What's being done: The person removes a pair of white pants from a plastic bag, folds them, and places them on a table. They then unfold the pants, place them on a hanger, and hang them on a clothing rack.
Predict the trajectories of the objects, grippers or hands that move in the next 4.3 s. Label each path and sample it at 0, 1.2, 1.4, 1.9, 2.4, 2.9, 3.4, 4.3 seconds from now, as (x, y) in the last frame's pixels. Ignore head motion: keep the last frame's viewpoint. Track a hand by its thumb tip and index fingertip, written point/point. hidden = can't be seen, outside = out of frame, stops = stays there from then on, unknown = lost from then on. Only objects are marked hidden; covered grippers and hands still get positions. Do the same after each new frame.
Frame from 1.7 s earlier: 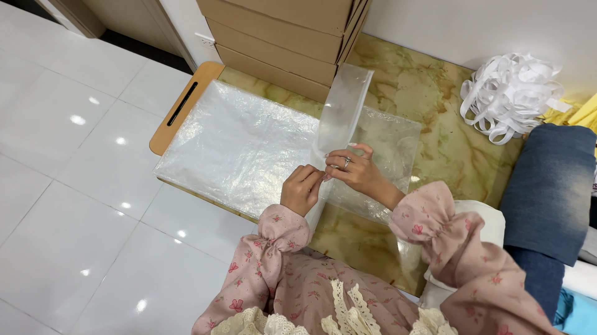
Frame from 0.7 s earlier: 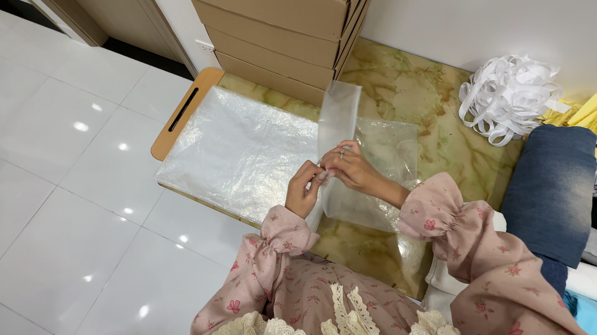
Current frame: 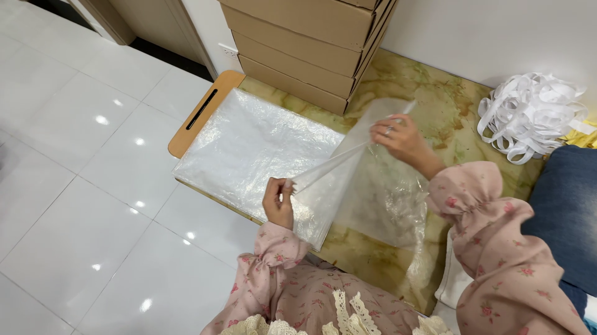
clear plastic zip bag: (378, 181) (384, 187) (410, 159) (431, 123) (381, 109) (341, 103) (311, 102) (279, 121)
left hand: (288, 181)/(293, 184) (327, 185)/(303, 160) (350, 199)/(328, 172) (351, 155)/(359, 149) (257, 124)/(287, 132) (229, 121)/(263, 128) (261, 176)/(256, 140) (211, 106)/(209, 107)
right hand: (369, 140)/(376, 138) (383, 138)/(379, 128) (428, 117)/(428, 118) (475, 86)/(481, 86) (402, 55)/(406, 53) (364, 33)/(373, 36) (346, 49)/(354, 48) (362, 126)/(371, 122)

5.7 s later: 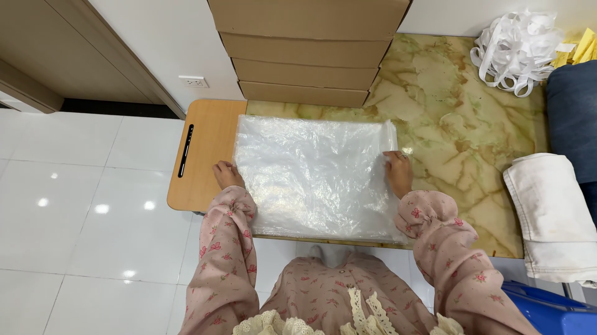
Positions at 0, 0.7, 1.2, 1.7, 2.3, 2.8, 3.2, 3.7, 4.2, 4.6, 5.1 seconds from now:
left hand: (232, 165)/(229, 164) (259, 161)/(239, 148) (275, 165)/(261, 154) (251, 205)/(264, 183) (256, 195)/(243, 182) (300, 193)/(307, 172) (277, 171)/(280, 156) (262, 161)/(250, 151) (260, 159)/(248, 150) (349, 161)/(345, 144) (268, 131)/(258, 120)
right hand: (389, 161)/(384, 154) (348, 150)/(353, 140) (349, 189)/(359, 170) (354, 188)/(361, 170) (315, 210)/(318, 187) (356, 203)/(360, 187) (358, 203)/(362, 188) (284, 181)/(282, 162) (348, 152)/(360, 135) (348, 157)/(358, 137) (337, 151)/(350, 134)

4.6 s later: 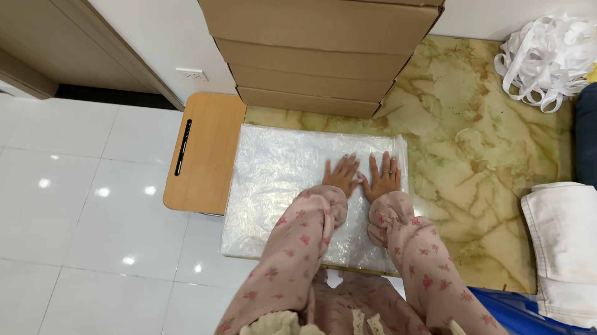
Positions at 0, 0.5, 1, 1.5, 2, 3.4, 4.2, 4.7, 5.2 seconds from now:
left hand: (360, 179)/(357, 159) (273, 142)/(263, 129) (275, 143)/(263, 129) (296, 167)/(289, 150) (267, 200)/(252, 184) (365, 230)/(364, 223) (435, 176)/(435, 175) (472, 187)/(471, 185) (503, 203)/(501, 199)
right hand: (360, 175)/(371, 154) (347, 167)/(363, 149) (340, 160)/(351, 139) (327, 181)/(336, 159) (367, 197)/(381, 180) (483, 283)/(487, 275) (583, 245)/(581, 237) outside outside

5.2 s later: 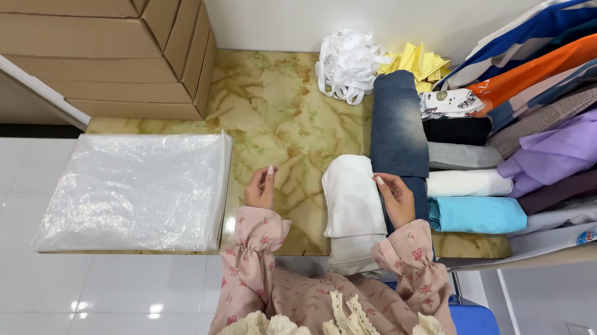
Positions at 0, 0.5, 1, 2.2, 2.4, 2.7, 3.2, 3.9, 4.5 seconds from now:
white pants: (354, 210) (354, 210) (354, 210) (347, 210) (348, 210) (344, 211) (339, 188) (350, 182) (319, 198)
left hand: (270, 171)/(276, 169) (275, 173)/(280, 172) (296, 181)/(286, 190) (317, 191)/(312, 193) (325, 207)/(312, 209) (353, 204)/(329, 209) (319, 175)/(317, 184) (339, 174)/(326, 177) (300, 179)/(289, 176)
right hand: (379, 180)/(377, 174) (380, 178)/(378, 173) (383, 190)/(391, 207) (345, 198)/(370, 187) (346, 199)/(369, 187) (356, 189)/(365, 185) (360, 186)/(348, 184) (369, 184)/(364, 184) (335, 196)/(341, 190)

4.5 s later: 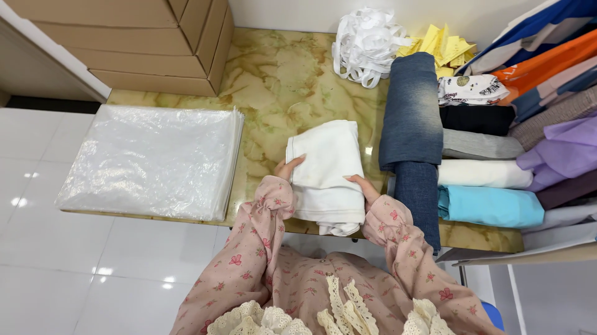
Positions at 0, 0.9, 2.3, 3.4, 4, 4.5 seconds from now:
white pants: (326, 177) (289, 182) (345, 219) (382, 291) (395, 277) (404, 333)
left hand: (308, 156)/(298, 154) (252, 174)/(247, 172) (282, 170)/(301, 170) (278, 278)/(277, 274) (350, 246)/(363, 224) outside
right hand: (342, 175)/(349, 171) (321, 182)/(340, 162) (371, 244)/(361, 222) (428, 310)/(415, 302) (442, 317)/(449, 290) (468, 308)/(413, 281)

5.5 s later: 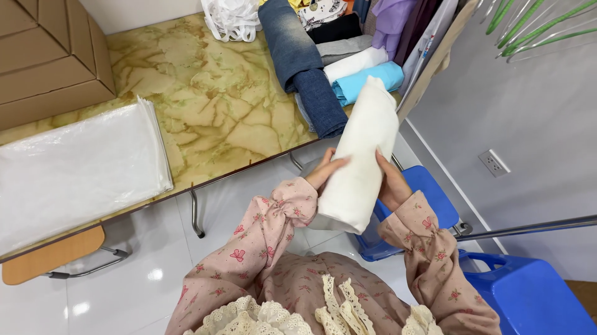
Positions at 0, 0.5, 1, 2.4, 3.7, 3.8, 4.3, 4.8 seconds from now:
white pants: (359, 160) (353, 163) (355, 161) (378, 173) (330, 162) (335, 164) (358, 173) (361, 178)
left hand: (346, 157)/(344, 153) (340, 152)/(339, 155) (333, 157)/(338, 159) (367, 169)/(354, 154) (344, 141)/(333, 146) (348, 138)/(338, 144) (343, 125)/(338, 120) (351, 148)/(324, 129)
right hand: (376, 142)/(366, 147) (371, 147)/(358, 145) (384, 141)/(368, 145) (404, 149)/(383, 150) (350, 209)/(343, 160) (353, 198)/(342, 160) (399, 145)/(397, 156) (398, 144)/(391, 159)

